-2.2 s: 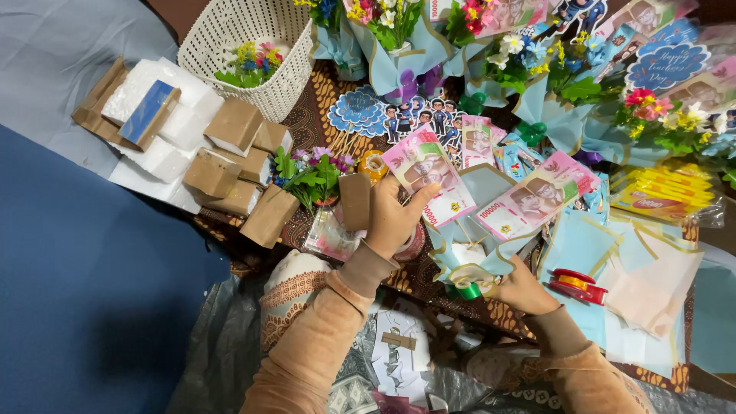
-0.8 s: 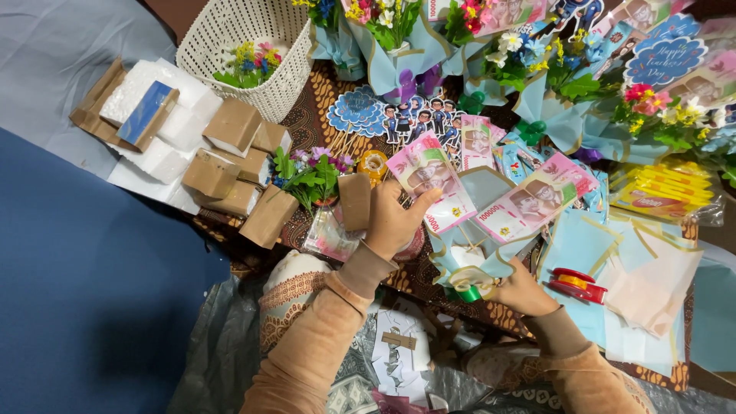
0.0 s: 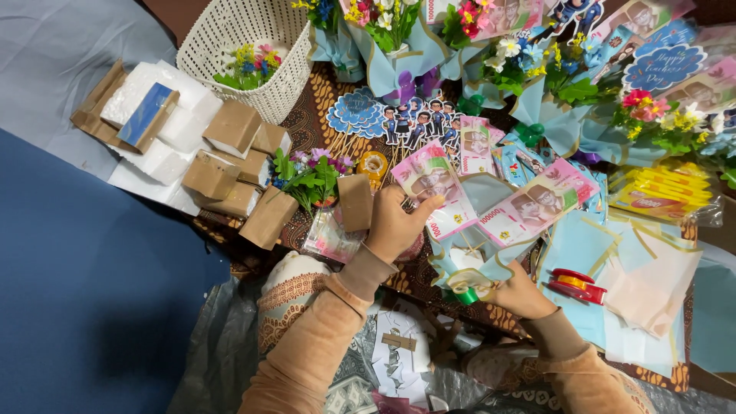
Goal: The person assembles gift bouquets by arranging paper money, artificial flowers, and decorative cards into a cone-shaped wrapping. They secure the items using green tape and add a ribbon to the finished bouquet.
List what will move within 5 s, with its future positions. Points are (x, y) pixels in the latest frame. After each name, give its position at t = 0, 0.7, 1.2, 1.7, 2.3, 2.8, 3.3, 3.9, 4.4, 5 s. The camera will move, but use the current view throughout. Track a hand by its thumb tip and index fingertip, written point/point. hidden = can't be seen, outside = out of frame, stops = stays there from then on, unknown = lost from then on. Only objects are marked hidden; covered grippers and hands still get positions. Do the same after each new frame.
left hand: (442, 193)/(424, 209) (448, 213)/(439, 209) (427, 180)/(423, 176) (437, 183)/(430, 196) (440, 189)/(433, 195) (437, 189)/(430, 200) (434, 193)/(428, 206) (443, 199)/(437, 192) (431, 189)/(431, 196) (429, 183)/(427, 192)
right hand: (462, 294)/(460, 256) (471, 279)/(472, 246) (467, 286)/(467, 247) (465, 288)/(465, 246) (465, 287)/(459, 253) (465, 288)/(461, 253) (464, 290)/(462, 253) (475, 287)/(474, 254) (465, 286)/(462, 249) (469, 286)/(467, 246)

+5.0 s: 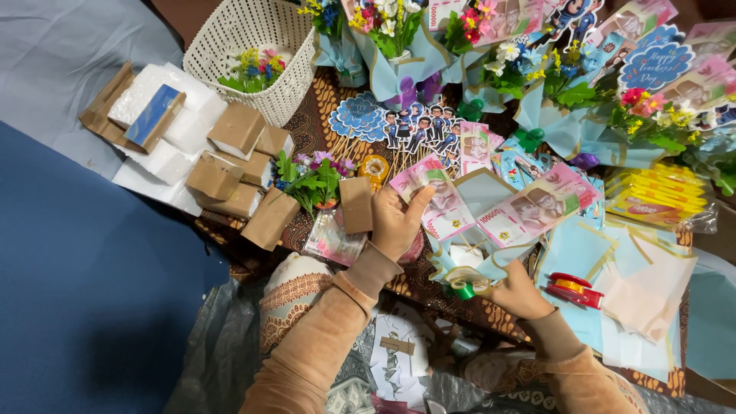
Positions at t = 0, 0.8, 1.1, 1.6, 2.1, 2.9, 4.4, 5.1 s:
light blue bouquet wrap with banknotes and green ribbon: (481, 231) (481, 221) (516, 192) (507, 201) (385, 149) (400, 150) (402, 139) (413, 142)
pink banknote on a stick: (432, 198) (434, 184) (492, 141) (474, 146) (321, 117) (345, 119) (343, 113) (354, 114)
left hand: (431, 185)/(428, 194) (439, 180)/(434, 182) (440, 206)/(448, 190) (471, 279)/(462, 242) (424, 221)/(408, 201) (435, 224)/(414, 201) (409, 203)/(440, 196) (425, 212)/(446, 201)
right hand: (468, 288)/(467, 248) (465, 281)/(465, 243) (483, 269)/(486, 243) (483, 286)/(491, 245) (579, 231)/(582, 225) (535, 217)/(537, 213) (724, 170)/(733, 167) outside

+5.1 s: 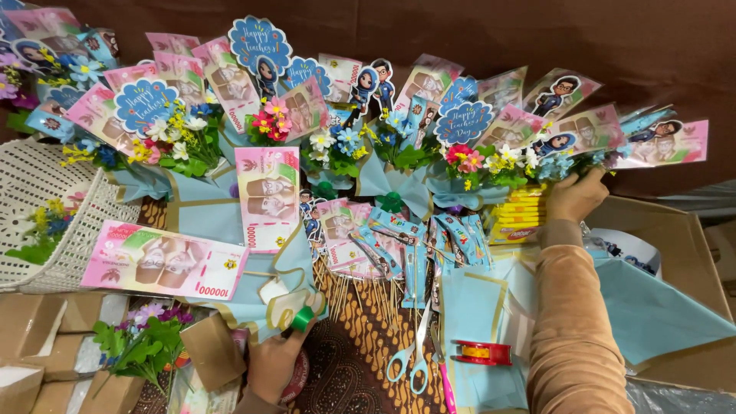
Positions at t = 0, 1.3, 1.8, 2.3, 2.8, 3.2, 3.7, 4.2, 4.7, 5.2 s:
light blue bouquet wrap with banknotes and green ribbon: (255, 260) (272, 263) (274, 266) (277, 266) stops
pink banknote on a stick: (164, 261) (188, 256) (192, 257) stops
finished money bouquet with cartoon teacher card: (633, 147) (616, 148) (621, 143) (618, 149) (616, 144) (614, 129) (615, 137) (624, 161) (608, 164) (601, 143)
pack of yellow snack bars: (520, 214) (520, 214) (520, 214) (520, 214) (520, 214) (520, 214) (520, 214) (535, 218) (533, 214) (525, 217)
left hand: (295, 331)/(312, 313) (294, 344)/(317, 321) (294, 344)/(323, 325) (303, 341)/(323, 324) (308, 339)/(321, 321) (327, 341)/(315, 315) (306, 345)/(326, 329) (310, 345)/(328, 330) (319, 340)/(322, 326) (311, 343)/(324, 331)
right hand: (578, 179)/(585, 175) (549, 160)/(557, 161) (564, 170)/(572, 169) (557, 168)/(572, 169) (559, 165)/(572, 158) (557, 170)/(581, 169) (566, 168)/(605, 166) (543, 247)/(557, 226) (570, 196)/(580, 184) (559, 178)/(561, 157)

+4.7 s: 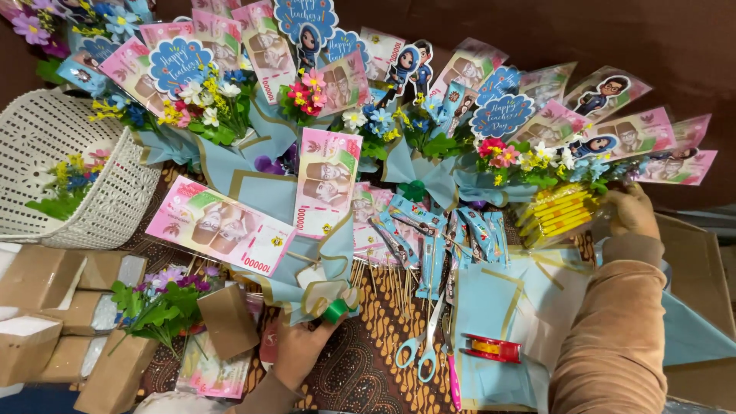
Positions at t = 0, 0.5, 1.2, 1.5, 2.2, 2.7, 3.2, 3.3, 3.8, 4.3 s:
light blue bouquet wrap with banknotes and green ribbon: (301, 245) (301, 245) (303, 245) (304, 244) (306, 245) (302, 243) (336, 294) (333, 287) (179, 279) (204, 263)
pink banknote on a stick: (221, 225) (222, 227) (224, 225) (225, 225) (224, 225) (222, 224) (273, 254) (264, 245) (32, 269) (88, 261)
finished money bouquet with cartoon teacher card: (650, 168) (647, 146) (641, 121) (656, 123) (659, 130) (651, 153) stops
pack of yellow snack bars: (557, 214) (547, 215) (556, 220) (562, 219) (566, 223) (567, 222) (569, 235) stops
left hand: (337, 318)/(342, 304) (327, 320)/(343, 310) (329, 317)/(346, 306) (327, 320)/(345, 308) (324, 325)/(348, 313) (347, 320)/(321, 288) (336, 372)/(314, 336) (328, 371)/(311, 340) (264, 350)/(224, 323) (280, 329)/(251, 291)
right hand: (600, 198)/(613, 187) (590, 180)/(596, 158) (595, 147)/(615, 116) (614, 151)/(621, 145) (602, 159)/(622, 150) (616, 218)/(631, 208) (492, 345)/(503, 318) (449, 363)/(458, 338) (431, 313)/(429, 302) (431, 305)/(435, 301)

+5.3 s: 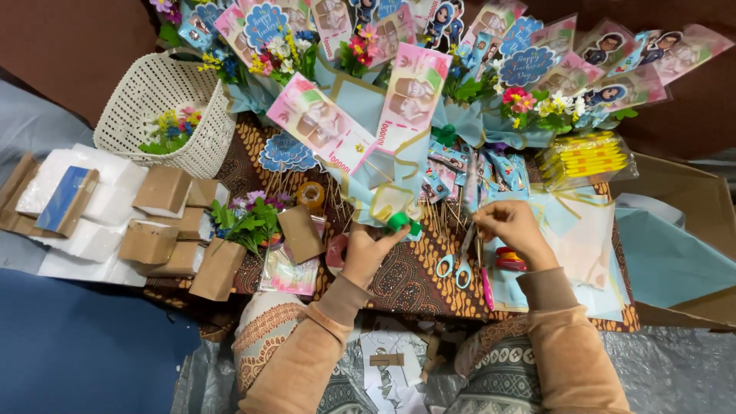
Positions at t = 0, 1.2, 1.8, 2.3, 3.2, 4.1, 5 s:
light blue bouquet wrap with banknotes and green ribbon: (377, 155) (364, 142) (360, 145) (361, 148) (385, 207) stops
pink banknote on a stick: (322, 124) (301, 112) (297, 112) (296, 115) (352, 194) stops
blue snack sachet on a stick: (471, 184) (495, 171) (421, 234) (426, 223) (450, 199) (419, 223) (417, 220)
left hand: (407, 233)/(385, 203) (400, 216)/(373, 190) (394, 221)/(367, 195) (393, 218)/(367, 189) (431, 241)/(413, 202) (425, 245)/(420, 227) (420, 243)/(419, 239)
right hand: (478, 220)/(477, 219) (498, 182)/(495, 180) (436, 249)/(433, 232) (436, 241)/(438, 226) (451, 231)/(469, 199) (430, 234)/(426, 235) (438, 232)/(433, 238)

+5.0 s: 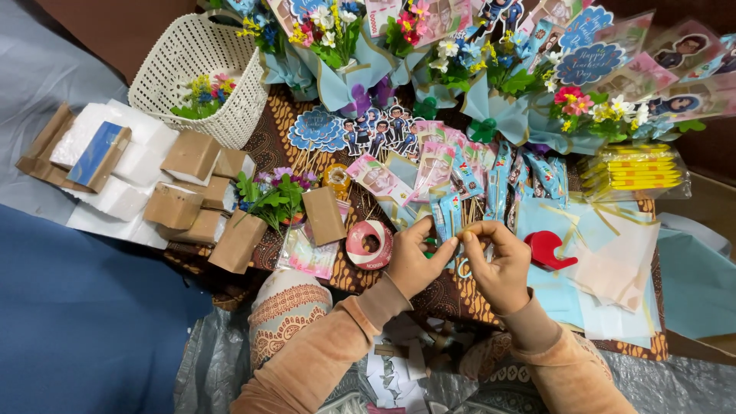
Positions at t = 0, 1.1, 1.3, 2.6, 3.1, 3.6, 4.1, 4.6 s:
light blue bouquet wrap with banknotes and green ribbon: (409, 195) (409, 195) (409, 195) (409, 195) (409, 195) (419, 207) (460, 225) (466, 245)
pink banknote on a stick: (379, 179) (379, 179) (379, 179) (379, 179) (379, 179) (384, 179) (430, 181) (450, 208)
blue snack sachet on a stick: (449, 216) (441, 211) (447, 217) (455, 216) (524, 190) (468, 222) (684, 203) (559, 218)
left hand: (448, 240)/(446, 235) (433, 239)/(439, 228) (451, 239)/(453, 229) (452, 236)/(452, 204) (420, 231)/(416, 239) (440, 255)/(407, 234) (431, 276)/(439, 241) (441, 282)/(443, 256)
right hand: (471, 231)/(465, 237) (439, 241)/(437, 234) (467, 231)/(462, 233) (454, 231)/(460, 218) (498, 205)/(502, 207) (460, 226)/(474, 241) (661, 230)/(656, 199) (530, 241)/(541, 227)

